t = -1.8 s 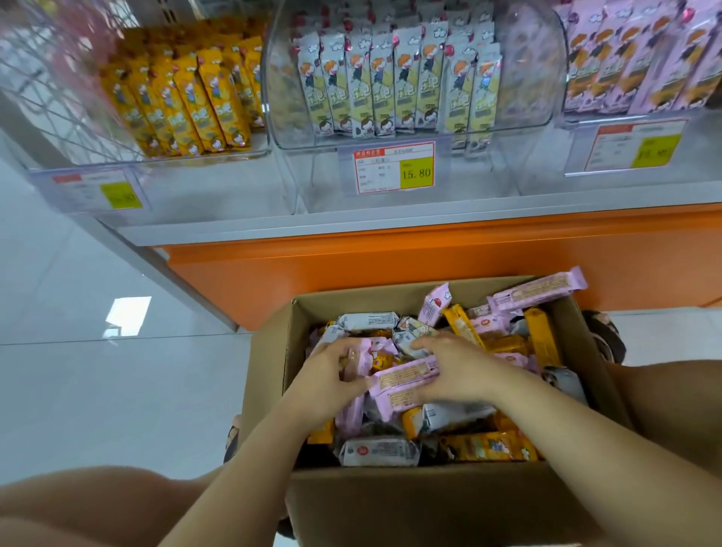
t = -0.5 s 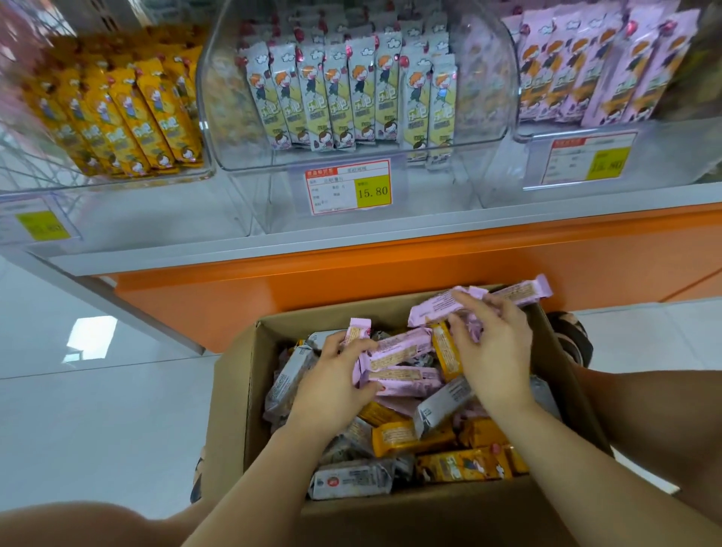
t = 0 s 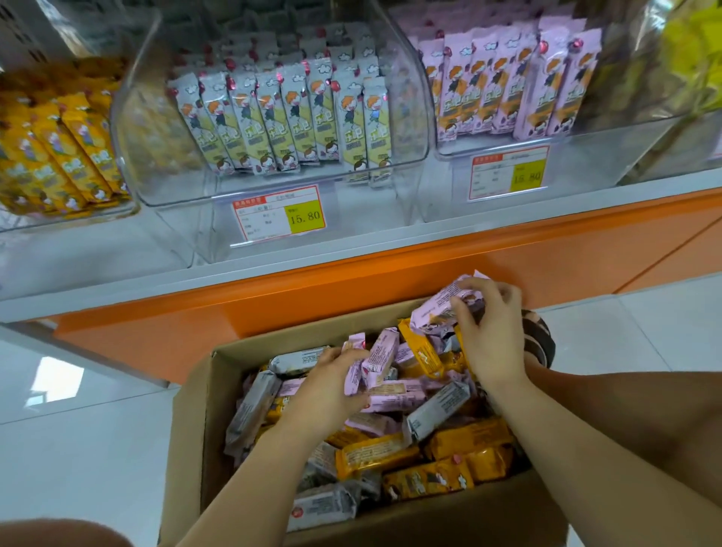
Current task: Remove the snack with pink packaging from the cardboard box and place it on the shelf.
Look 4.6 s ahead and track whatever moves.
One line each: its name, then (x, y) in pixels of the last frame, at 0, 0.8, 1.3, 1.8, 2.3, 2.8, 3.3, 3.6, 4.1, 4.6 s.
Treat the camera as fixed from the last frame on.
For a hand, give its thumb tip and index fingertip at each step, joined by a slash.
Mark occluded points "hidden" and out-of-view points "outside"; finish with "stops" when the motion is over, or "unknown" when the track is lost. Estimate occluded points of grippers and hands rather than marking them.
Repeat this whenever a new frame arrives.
bunch of pink snack packets: (375, 359) (387, 357) (379, 364) (372, 363) (371, 359) (354, 352) (346, 347) (346, 347) (356, 333) (361, 332)
left hand: (370, 393)/(373, 348) (371, 373)/(388, 320) (374, 376)/(368, 374) (376, 384)/(346, 344) (368, 381)/(345, 323) (341, 370)/(333, 314) (344, 360)/(338, 306) (343, 355)/(338, 306) (350, 337)/(344, 295) (357, 343)/(354, 292)
right hand: (454, 298)/(459, 280) (439, 318)/(448, 288) (391, 383)/(398, 335) (394, 409)/(380, 325) (389, 390)/(381, 316) (376, 402)/(377, 309) (361, 388)/(360, 305) (361, 389)/(371, 306) (366, 362)/(361, 302) (378, 370)/(362, 299)

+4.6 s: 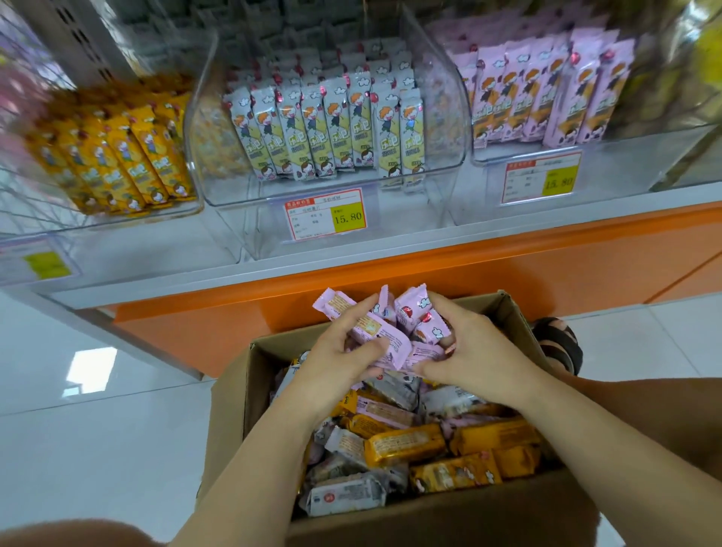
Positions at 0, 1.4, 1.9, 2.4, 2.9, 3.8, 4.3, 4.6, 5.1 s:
bunch of pink snack packets: (393, 328) outside (712, 23) outside stops
pink snack packet: hidden hidden (553, 82) (550, 65) (537, 84) (566, 76) (594, 47) (575, 7) (548, 90)
left hand: (390, 338)/(389, 289) (614, 70)/(578, 79) (563, 90)/(517, 107) (543, 58)/(539, 71) (533, 77)/(535, 86) (561, 68)/(550, 75) (587, 49)/(583, 28) outside (552, 73)/(555, 40)
right hand: (409, 364)/(395, 296) (637, 96)/(630, 50) (661, 88)/(666, 81) (627, 59)/(618, 41) (595, 86)/(568, 73) (617, 57)/(584, 39) (599, 36)/outside (599, 45)/(613, 26) (609, 61)/(609, 40)

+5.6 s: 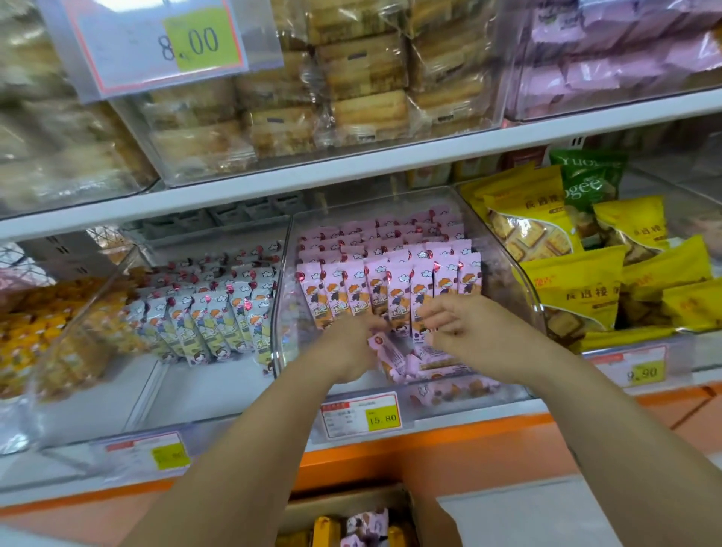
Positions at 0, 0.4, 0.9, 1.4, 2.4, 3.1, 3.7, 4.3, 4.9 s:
pink snack packet: (387, 354) (386, 357) (379, 333) (330, 324) (338, 300) (350, 306) (342, 300) hidden hidden
pink snack packet: hidden (426, 358) (418, 323) (380, 298) (365, 296) (370, 302) (369, 305) hidden hidden
pink snack packet: hidden hidden hidden hidden hidden hidden hidden (345, 326) (322, 314)
left hand: (369, 357)/(387, 325) (383, 369)/(382, 342) (377, 318)/(370, 285) (330, 297)/(332, 262) (324, 287)/(334, 255) (346, 304)/(339, 250) (362, 336)/(375, 307) (281, 302)/(284, 282) (285, 325)/(292, 308)
right hand: (425, 332)/(410, 311) (429, 361)/(402, 331) (413, 293)/(407, 269) (389, 280)/(377, 264) (367, 291)/(354, 255) (387, 320)/(379, 304) (388, 376)/(410, 376) (328, 321)/(326, 288) (317, 299)/(315, 259)

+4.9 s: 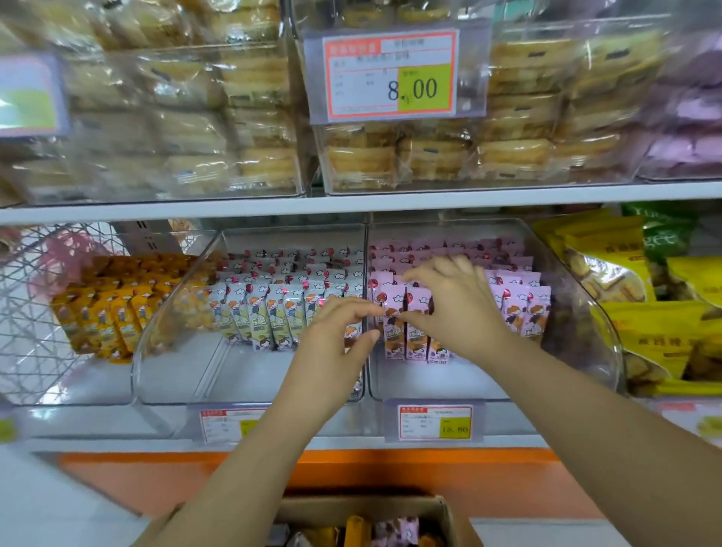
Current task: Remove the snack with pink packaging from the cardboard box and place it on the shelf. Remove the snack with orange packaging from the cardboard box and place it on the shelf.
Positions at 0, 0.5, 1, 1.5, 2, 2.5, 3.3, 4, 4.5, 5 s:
pink snack packet: (393, 321) (394, 344) stops
bunch of orange snack packets: hidden hidden outside outside outside outside outside outside outside (139, 546)
left hand: (376, 327)/(393, 312) (291, 462)/(312, 462) outside outside outside outside outside outside/(256, 545) outside outside
right hand: (397, 307)/(397, 269) (339, 480)/(328, 467) outside outside outside outside outside/(336, 534) outside/(315, 527) outside/(291, 545) outside

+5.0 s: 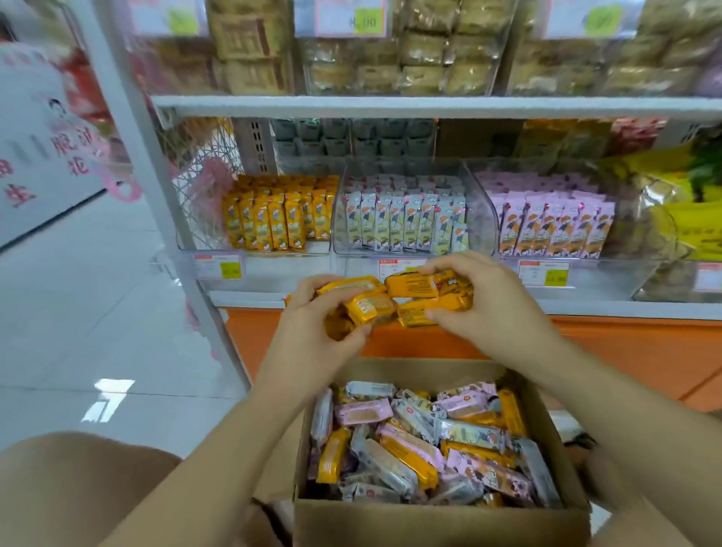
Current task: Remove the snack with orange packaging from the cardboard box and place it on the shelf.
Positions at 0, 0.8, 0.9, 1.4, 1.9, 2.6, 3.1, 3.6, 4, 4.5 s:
bunch of orange snack packets: (389, 299) (268, 244) (273, 247) (265, 251) (283, 252) (283, 252) (283, 252) (283, 252) (283, 252) hidden
orange snack packet: hidden hidden hidden hidden (235, 220) (298, 205) (314, 212) (310, 216) hidden hidden
orange snack packet: hidden hidden hidden hidden (282, 216) (327, 206) (332, 217) (325, 215) hidden hidden
orange snack packet: hidden hidden hidden hidden hidden (296, 255) (296, 255) (296, 255) (296, 255) (289, 233)
left hand: (367, 325)/(370, 287) (252, 240)/(254, 219) (256, 242)/(257, 222) (245, 224)/(233, 223) (237, 187)/(221, 200) (302, 197)/(300, 180) (317, 202)/(316, 183) (293, 213)/(314, 207) (270, 218)/(285, 211) (251, 250)/(258, 242)
right hand: (422, 312)/(414, 271) (271, 253)/(261, 227) (276, 257)/(268, 238) (273, 252)/(284, 248) (269, 187)/(274, 192) (313, 197)/(308, 179) (326, 185)/(323, 176) (325, 180)/(316, 178) (292, 228)/(296, 227) (285, 214)/(282, 217)

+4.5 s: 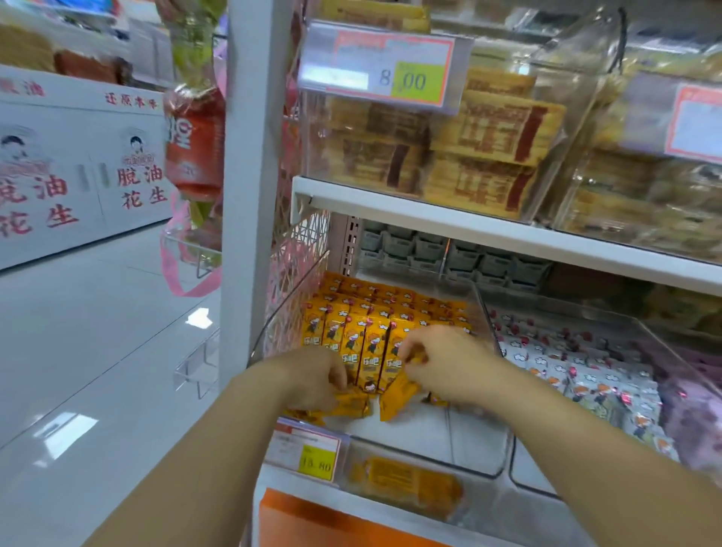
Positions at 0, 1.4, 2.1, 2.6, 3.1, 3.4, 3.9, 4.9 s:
orange snack packet: (403, 389) (491, 311) (494, 312) (495, 316) (475, 323) (459, 353) (464, 353) (456, 362)
left hand: (335, 399)/(347, 388) (446, 344)/(442, 319) (457, 357)/(454, 336) (448, 354)/(452, 335) (432, 349)/(438, 325) (433, 349)/(436, 328) (456, 356)/(459, 307) (334, 366)/(350, 349)
right hand: (404, 361)/(397, 362) (495, 309)/(493, 271) (493, 309)/(493, 274) (501, 308)/(498, 276) (475, 303)/(468, 278) (461, 337)/(460, 314) (479, 332)/(477, 306) (371, 413)/(369, 413)

